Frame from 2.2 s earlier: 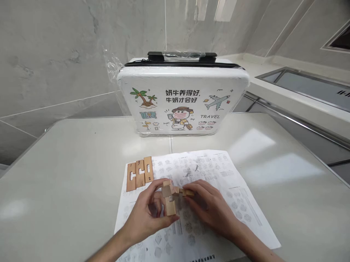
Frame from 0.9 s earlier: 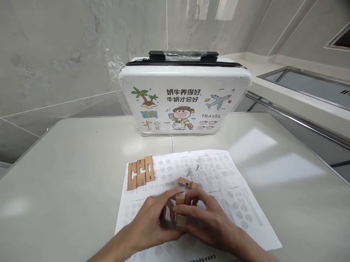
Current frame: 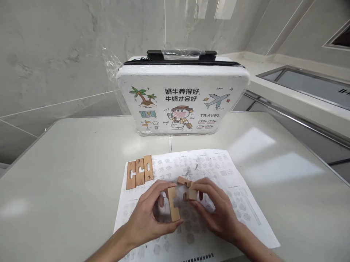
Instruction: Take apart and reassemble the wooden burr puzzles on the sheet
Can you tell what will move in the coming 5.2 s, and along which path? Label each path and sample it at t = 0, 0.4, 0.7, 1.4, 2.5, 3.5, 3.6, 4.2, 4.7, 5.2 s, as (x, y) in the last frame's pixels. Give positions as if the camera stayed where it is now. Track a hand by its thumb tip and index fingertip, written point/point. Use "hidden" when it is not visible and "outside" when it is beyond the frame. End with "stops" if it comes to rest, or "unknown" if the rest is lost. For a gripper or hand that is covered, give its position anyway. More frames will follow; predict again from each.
light wooden notched block: (184, 181) (184, 181) (185, 182) (169, 203) (133, 214) (132, 212) stops
light wooden notched block marked 2: (191, 194) (196, 172) (189, 176) (175, 198) (142, 207) stops
light wooden C-shaped block: (174, 204) (173, 199) (173, 197) (164, 207) (126, 217) (124, 215) stops
left hand: (181, 220)/(177, 187) (179, 209)/(174, 184) (178, 207)/(175, 181) (179, 211)/(177, 181) (136, 213)/(140, 194) (121, 156)/(118, 167) (121, 156)/(118, 167) (121, 156)/(118, 167) (123, 156)/(119, 167) (125, 157)/(121, 168)
right hand: (193, 198)/(191, 194) (201, 177)/(194, 169) (196, 181)/(187, 174) (183, 205)/(175, 203) (184, 213)/(175, 204) (183, 202)/(179, 205) stops

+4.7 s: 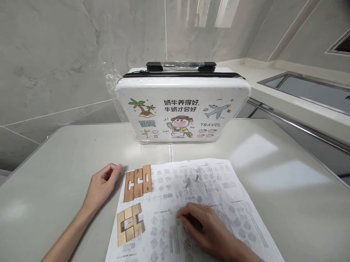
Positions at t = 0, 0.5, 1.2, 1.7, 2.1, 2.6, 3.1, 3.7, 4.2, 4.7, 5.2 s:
light wooden notched block: (129, 225) (129, 225) (129, 225) (129, 225) (129, 225) (129, 225) (129, 225) (129, 225) (129, 225) (131, 227) (136, 190)
light wooden notched block marked 2: (138, 219) (138, 219) (138, 219) (138, 219) (138, 219) (138, 219) (138, 219) (138, 219) (138, 219) (141, 225) (145, 188)
light wooden C-shaped block: (121, 229) (121, 229) (121, 229) (121, 229) (121, 229) (121, 229) (121, 229) (121, 229) (121, 229) (122, 231) (128, 195)
brown flat C-notched slat marked 1: (129, 186) (129, 186) (129, 185) (129, 185) (131, 186) (130, 187) (131, 185) (158, 188) (167, 197) (165, 187) (165, 187)
brown flat C-notched slat marked 3: (138, 183) (138, 183) (138, 183) (138, 182) (139, 184) (138, 183) (139, 180) (166, 184) (177, 190) stops
brown flat slotted slat marked 2: (147, 179) (147, 179) (147, 179) (147, 180) (147, 179) (146, 179) (147, 176) (174, 181) (186, 190) stops
left hand: (122, 166)/(118, 178) (124, 167)/(120, 178) (135, 179)/(134, 171) (143, 192)/(143, 167) (147, 196)/(145, 167) (145, 192)/(144, 168) (145, 188)/(147, 165) (174, 198)/(179, 173) (174, 221)/(180, 179) (140, 245)/(138, 204) (146, 201)/(144, 174)
right hand: (184, 219)/(179, 223) (183, 220)/(178, 223) (184, 220)/(179, 224) (183, 219)/(179, 223) (184, 221)/(179, 225) (183, 220)/(179, 224) (183, 220)/(179, 224) (185, 214)/(183, 222) (187, 211)/(185, 219) (188, 209)/(187, 218) (188, 209)/(187, 217)

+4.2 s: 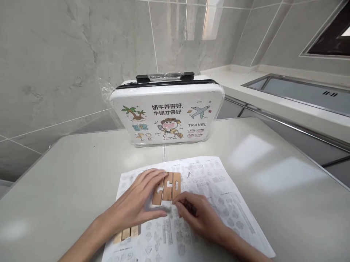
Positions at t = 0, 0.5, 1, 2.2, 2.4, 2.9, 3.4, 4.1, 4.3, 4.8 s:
light wooden notched block: (126, 234) (127, 224) (131, 189) stops
light wooden notched block marked 2: (135, 231) (136, 221) (139, 186) stops
light wooden C-shaped block: (118, 237) (118, 229) (124, 194) stops
brown flat C-notched slat marked 1: (158, 192) (157, 185) stops
brown flat C-notched slat marked 3: (168, 186) (167, 186) (167, 186) (171, 181) (171, 176) (178, 187) (176, 189) (178, 188) stops
brown flat slotted slat marked 2: (177, 186) (176, 186) (176, 186) (185, 184) (185, 179) (190, 176) (184, 178) (173, 188) (172, 190) (176, 196)
left hand: (165, 214)/(169, 175) (135, 240)/(133, 201) (141, 199)/(139, 174) (170, 186)/(168, 191) (170, 182)/(168, 186) (176, 190)/(174, 207) (176, 193)/(175, 209) (175, 195)/(176, 209) (175, 195)/(175, 209) (175, 198)/(181, 206)
right hand: (177, 204)/(175, 212) (178, 203)/(177, 211) (179, 203)/(177, 210) (189, 191)/(186, 185) (192, 186)/(188, 182) (194, 185)/(187, 175) (191, 189)/(180, 171) (186, 201)/(171, 182) (185, 203)/(171, 187) (185, 203)/(179, 201)

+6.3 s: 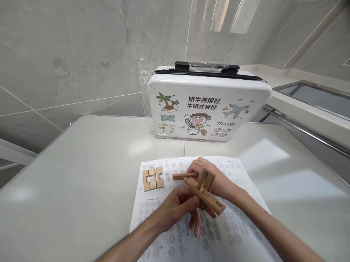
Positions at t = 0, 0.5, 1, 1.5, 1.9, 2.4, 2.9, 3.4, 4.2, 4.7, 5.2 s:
brown flat C-notched slat marked 1: (185, 176) (215, 162) (210, 175) (210, 178) (209, 180) (205, 188) (205, 192) (205, 196) (209, 177) (234, 159) (234, 160)
brown flat C-notched slat marked 3: (205, 184) (195, 169) (197, 168) (198, 167) (199, 167) (206, 176) (205, 182) (203, 185) (215, 179) (235, 159) (235, 160)
brown flat slotted slat marked 2: (205, 196) (195, 175) (194, 172) (194, 173) (194, 173) (210, 188) (212, 193) (212, 196) (220, 182) (233, 160) (233, 161)
left hand: (202, 198)/(209, 214) (197, 179)/(202, 188) (198, 178)/(202, 189) (199, 178)/(203, 186) (200, 180)/(205, 188) (210, 192)/(217, 210) (217, 197)/(226, 218) (214, 202)/(215, 216) (217, 205)/(217, 217) (219, 209)/(214, 220) (219, 210)/(215, 220)
right hand: (194, 177)/(192, 179) (222, 167)/(212, 169) (218, 177)/(213, 183) (219, 178)/(213, 184) (218, 178)/(213, 186) (213, 183)/(210, 188) (212, 184)/(209, 191) (212, 187)/(209, 193) (222, 173)/(215, 180) (243, 160)/(242, 167) (243, 161)/(243, 167)

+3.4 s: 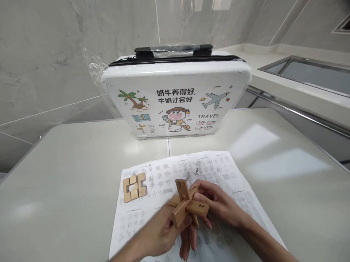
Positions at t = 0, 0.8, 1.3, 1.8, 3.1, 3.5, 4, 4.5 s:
light wooden notched block: (134, 188) (134, 188) (134, 188) (134, 188) (134, 188) (135, 190) (149, 195) (180, 201)
light wooden notched block marked 2: (142, 185) (142, 185) (142, 185) (142, 185) (142, 185) (143, 186) (158, 191) (188, 198)
light wooden C-shaped block: (126, 191) (126, 191) (126, 191) (126, 191) (126, 191) (128, 193) (143, 198) (174, 205)
brown flat C-notched slat marked 1: (185, 207) (190, 184) (219, 157) (220, 157) (223, 159) stops
brown flat C-notched slat marked 3: (183, 195) (196, 185) (220, 157) stops
brown flat slotted slat marked 2: (192, 207) (202, 188) (218, 158) stops
left hand: (195, 214)/(199, 227) (197, 219)/(201, 227) (200, 223)/(199, 230) (200, 223)/(199, 231) (176, 209)/(177, 210) (147, 198)/(139, 173) (163, 208)/(157, 178) (193, 219)/(189, 184)
right hand: (193, 196)/(192, 201) (203, 178)/(199, 185) (228, 157)/(229, 164) (229, 157)/(230, 163) (193, 192)/(205, 201) (194, 193)/(204, 201) (194, 192)/(205, 200) (194, 200)/(202, 205)

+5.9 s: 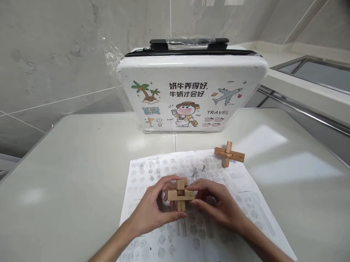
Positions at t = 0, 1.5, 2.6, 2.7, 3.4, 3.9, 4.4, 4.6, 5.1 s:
light wooden notched block: (181, 195) (178, 189) (183, 198) (183, 200) (199, 170) (209, 160) stops
light wooden notched block marked 2: (190, 194) (192, 204) (186, 207) (187, 209) (204, 169) (211, 163) (212, 162) stops
light wooden C-shaped block: (181, 198) (179, 200) (183, 205) (184, 206) (197, 173) (207, 160) stops
left hand: (187, 216)/(181, 180) (186, 217)/(179, 180) (189, 229)/(186, 188) (189, 229)/(187, 188) (188, 217)/(179, 171) (186, 212)/(184, 182) (185, 211)/(184, 182) (185, 210)/(184, 183) (183, 203)/(172, 211)
right hand: (191, 201)/(188, 193) (192, 209)/(190, 189) (190, 204)/(189, 202) (190, 204)/(193, 208) (203, 174)/(199, 189) (211, 162)/(211, 171) (215, 158)/(215, 170) (211, 163)/(206, 171) (198, 187)/(198, 191)

